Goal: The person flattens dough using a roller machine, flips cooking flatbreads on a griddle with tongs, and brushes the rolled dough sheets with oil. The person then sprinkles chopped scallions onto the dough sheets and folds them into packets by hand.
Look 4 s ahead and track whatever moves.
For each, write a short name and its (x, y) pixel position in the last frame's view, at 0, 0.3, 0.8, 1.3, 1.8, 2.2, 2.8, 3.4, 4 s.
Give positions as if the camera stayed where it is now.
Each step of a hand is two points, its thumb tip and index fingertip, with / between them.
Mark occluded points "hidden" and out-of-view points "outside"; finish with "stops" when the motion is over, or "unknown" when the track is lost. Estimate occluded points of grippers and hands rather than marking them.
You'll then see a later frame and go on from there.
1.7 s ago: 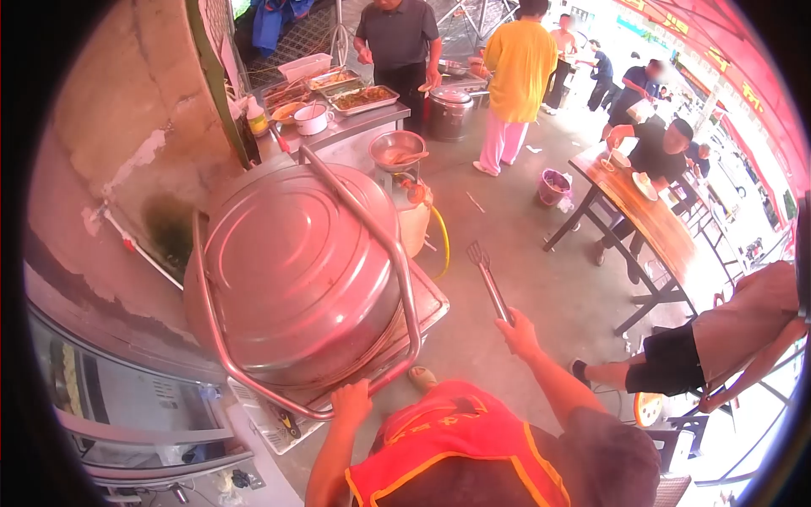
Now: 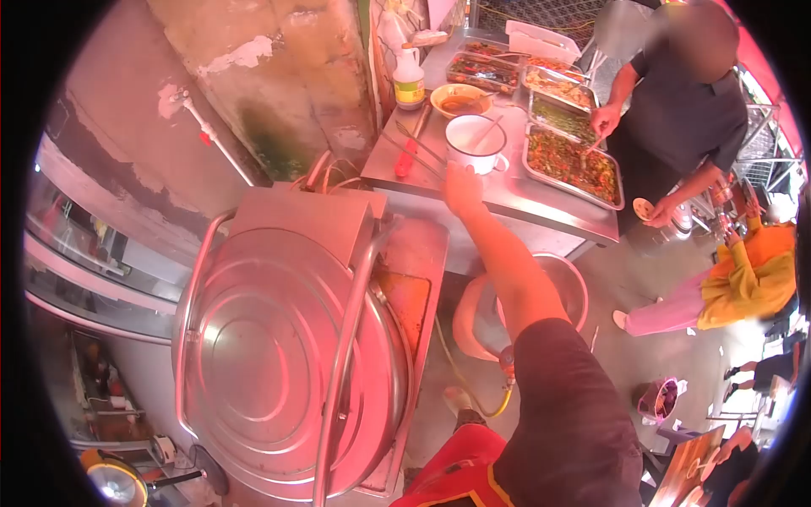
left hand: (344, 506)/outside (349, 474)/(338, 473) (335, 487)/(330, 482) outside outside (181, 458)/(185, 460) (110, 407)/(113, 408) (83, 414)/(85, 414) (83, 418)/(83, 417)
right hand: (448, 179)/(451, 168) (452, 190)/(455, 172) (498, 375)/(503, 355) (414, 485)/(418, 477) (201, 444)/(203, 440) (160, 397)/(162, 395) (129, 335)/(131, 334) (101, 336)/(103, 334) (82, 342)/(82, 342)

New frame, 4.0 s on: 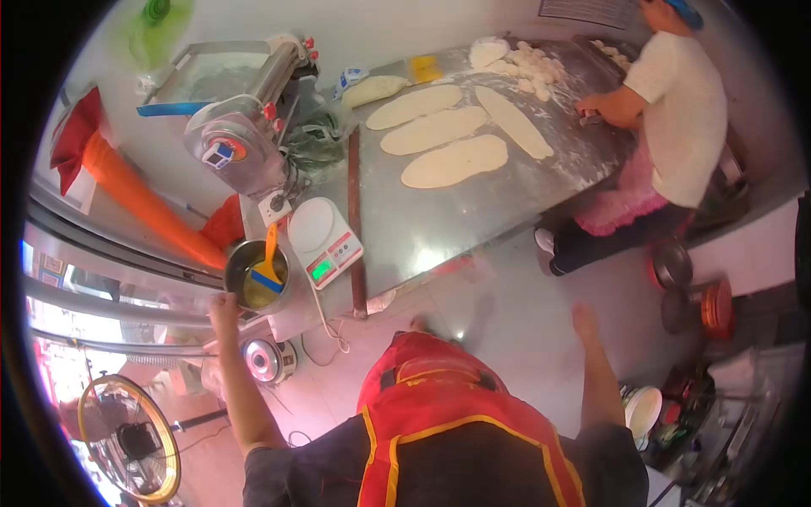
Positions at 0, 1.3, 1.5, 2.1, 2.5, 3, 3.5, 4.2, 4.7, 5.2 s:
metal oil pot: (257, 275) (430, 130) (422, 125) (411, 131) (388, 148) (381, 146) (378, 154) (399, 157) (418, 147) (415, 164)
orange and blue brush: (267, 264) (441, 142) (445, 142) (439, 140) (449, 111) (441, 99) (474, 139) (541, 133) (526, 120) (523, 110)
left hand: (231, 292)/(233, 302) (404, 143)/(400, 154) (396, 137)/(392, 147) (383, 144)/(380, 153) (363, 166)/(363, 178) (356, 166)/(357, 176) (352, 174)/(355, 184) (372, 171)/(375, 181) (391, 161)/(393, 171) (390, 179)/(392, 189)
right hand: (573, 308)/(575, 303) (446, 99)/(445, 98) (444, 103)/(442, 103) (445, 100)/(441, 107) (448, 86)/(448, 92) (442, 81)/(443, 85) (473, 113)/(473, 117) (548, 128)/(548, 130) (538, 104)/(536, 106) (532, 102)/(531, 106)

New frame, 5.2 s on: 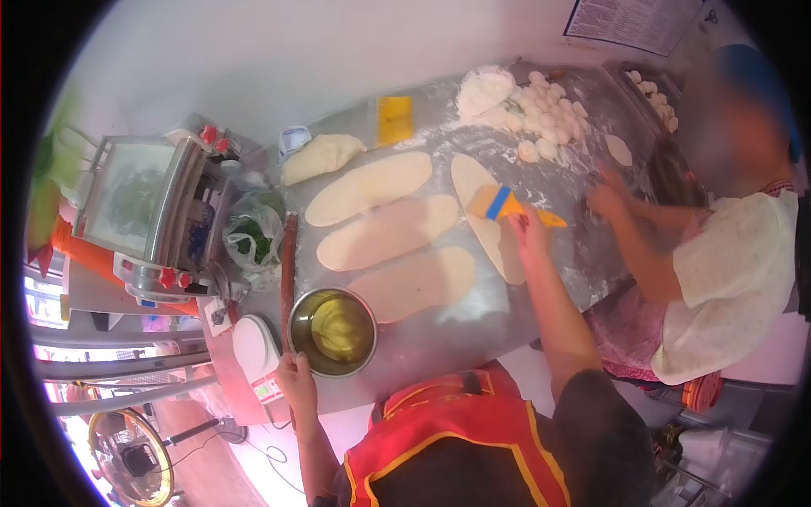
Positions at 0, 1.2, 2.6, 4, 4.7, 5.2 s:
metal oil pot: (331, 332) (242, 393) (216, 379) stops
orange and blue brush: (511, 207) (281, 352) (199, 359) stops
oval dough sheet: (411, 284) (411, 284) (382, 293) (411, 287) (396, 293) (397, 295)
left hand: (301, 354)/(302, 371) (231, 420)/(239, 426) (223, 389)/(224, 387) (344, 303)/(344, 304) (327, 309)/(324, 309) (322, 261)/(318, 261)
right hand: (524, 203)/(522, 206) (232, 381)/(226, 370) (341, 294)/(347, 294) (485, 254)/(484, 254) (459, 245)/(463, 233) (441, 209)/(446, 203)

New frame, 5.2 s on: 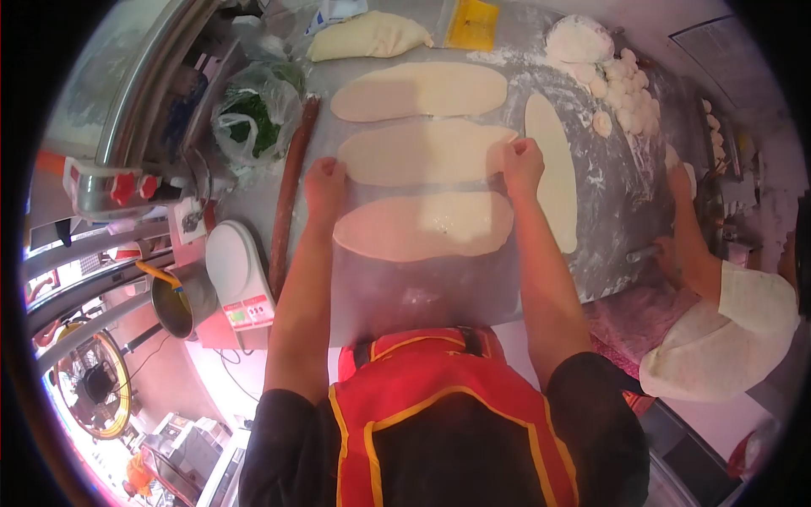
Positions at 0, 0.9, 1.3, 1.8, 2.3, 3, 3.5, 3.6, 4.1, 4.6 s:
oval dough sheet: (426, 152) (429, 157) (456, 156) (427, 164) stops
oval dough sheet: (419, 91) (419, 91) (419, 91) (420, 92) (394, 98) (429, 98) (417, 98) stops
oval dough sheet: (554, 171) (554, 171) (554, 171) (554, 171) (554, 171) (554, 171) (554, 171) (554, 171) (556, 183) (558, 208)
left hand: (341, 165)/(334, 163) (345, 157)/(335, 161) (425, 150)/(417, 146) (335, 131)/(320, 122) (334, 108)/(333, 106) (360, 91)/(353, 93) (334, 94)/(331, 96) (332, 108)/(320, 103) (351, 172)/(346, 155) (401, 218)/(396, 197)
right hand: (507, 147)/(514, 143) (517, 147)/(513, 135) (524, 155)/(523, 145) (503, 91)/(507, 93) (367, 84)/(373, 84) (506, 86)/(508, 86) (508, 84)/(507, 84) (524, 83)/(525, 80) (559, 130)/(557, 125) (571, 246)/(567, 242)

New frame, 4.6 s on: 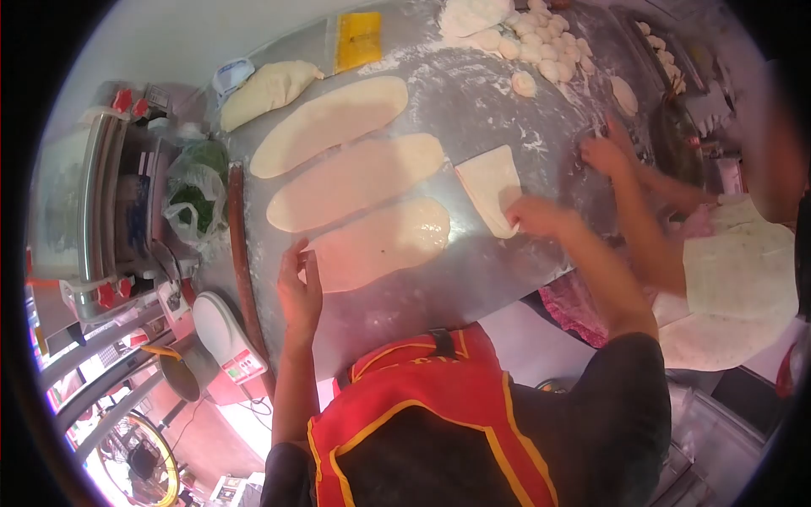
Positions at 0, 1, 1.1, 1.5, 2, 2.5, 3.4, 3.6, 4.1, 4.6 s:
oval dough sheet: (492, 190) (475, 148) stops
left hand: (312, 258)/(304, 241) (281, 284)/(262, 272) stops
right hand: (518, 224)/(514, 221) (427, 60)/(424, 54) (378, 59)/(372, 53) (233, 81)/(228, 80) (228, 76)/(229, 73) (321, 99)/(322, 98) (306, 118)/(306, 114) (384, 91)/(385, 83) (410, 140)/(413, 129) (363, 175)/(366, 162)

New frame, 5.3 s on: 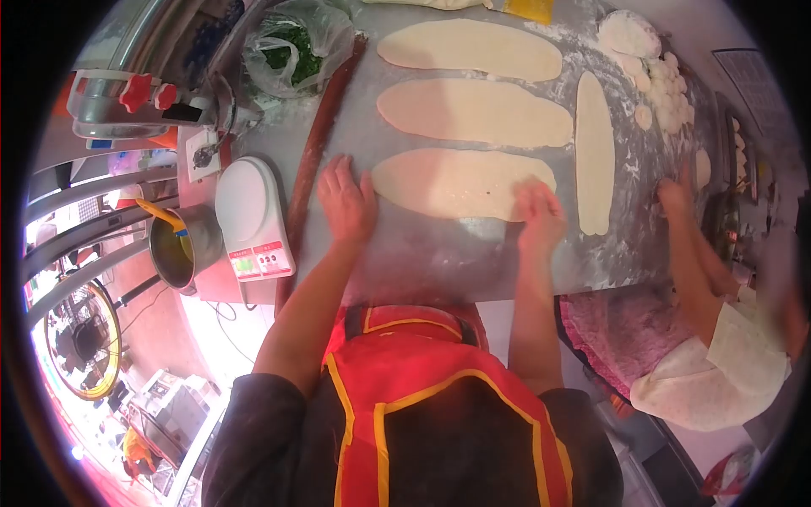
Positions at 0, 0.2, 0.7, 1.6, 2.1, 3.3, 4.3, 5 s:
right hand: (538, 188)/(534, 180) (514, 191)/(511, 182) (613, 152)/(610, 146) (625, 137)/(620, 133) (535, 28)/(531, 19) (624, 94)/(621, 93) (609, 182)/(607, 182) (556, 46)/(553, 43)

